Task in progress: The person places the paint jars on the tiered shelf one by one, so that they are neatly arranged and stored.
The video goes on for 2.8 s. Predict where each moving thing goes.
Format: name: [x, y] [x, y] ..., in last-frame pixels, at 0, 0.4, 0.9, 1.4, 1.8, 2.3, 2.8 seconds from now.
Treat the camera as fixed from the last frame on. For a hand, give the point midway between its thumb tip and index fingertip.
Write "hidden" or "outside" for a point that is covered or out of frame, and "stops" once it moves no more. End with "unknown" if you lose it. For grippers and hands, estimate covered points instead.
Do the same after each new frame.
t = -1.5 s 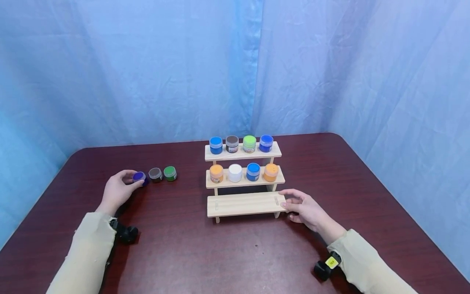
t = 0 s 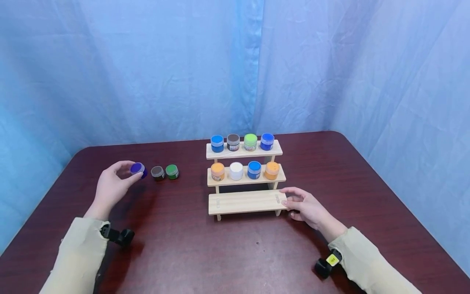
purple paint jar: [139, 171] [143, 168] [151, 166] [157, 166] [174, 167] [201, 169] [229, 171]
left hand: [144, 167] [148, 165] [156, 164] [163, 164] [179, 166] [207, 168] [233, 170]

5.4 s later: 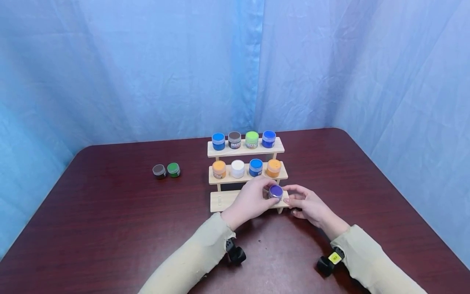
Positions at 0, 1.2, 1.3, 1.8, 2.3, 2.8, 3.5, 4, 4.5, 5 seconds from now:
left hand: [282, 193] [283, 191] [283, 191] [282, 189] [270, 189] [258, 191] [231, 190] [206, 181] [183, 172] [169, 167]

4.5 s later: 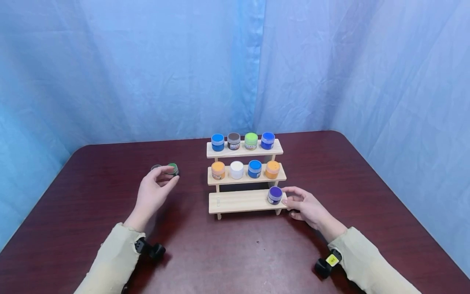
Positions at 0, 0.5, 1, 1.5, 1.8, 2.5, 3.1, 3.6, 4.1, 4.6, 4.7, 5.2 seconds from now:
dark brown paint jar: [156, 167] [156, 167] [156, 167] [156, 167] [158, 171] [159, 172] [158, 172] [158, 172] [153, 171] [148, 168] [147, 167] [145, 163]
left hand: [182, 172] [168, 168] stops

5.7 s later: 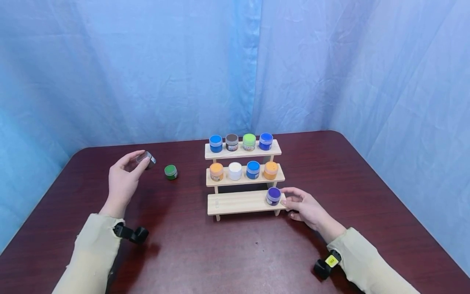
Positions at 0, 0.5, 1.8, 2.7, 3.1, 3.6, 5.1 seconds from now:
dark brown paint jar: [148, 160] [158, 157] [195, 160] [230, 173] [244, 187] [252, 200] [255, 198]
left hand: [152, 154] [163, 153] [201, 156] [237, 170] [253, 185] [261, 198] [264, 196]

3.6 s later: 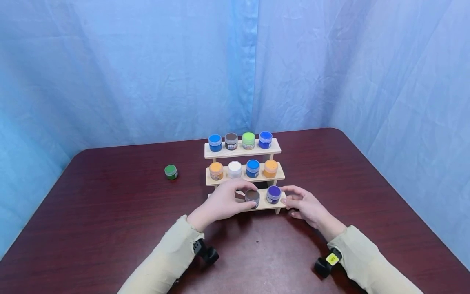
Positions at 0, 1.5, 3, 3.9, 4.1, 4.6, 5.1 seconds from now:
left hand: [261, 196] [264, 195] [249, 189] [221, 185] [212, 181] [188, 169] [177, 166]

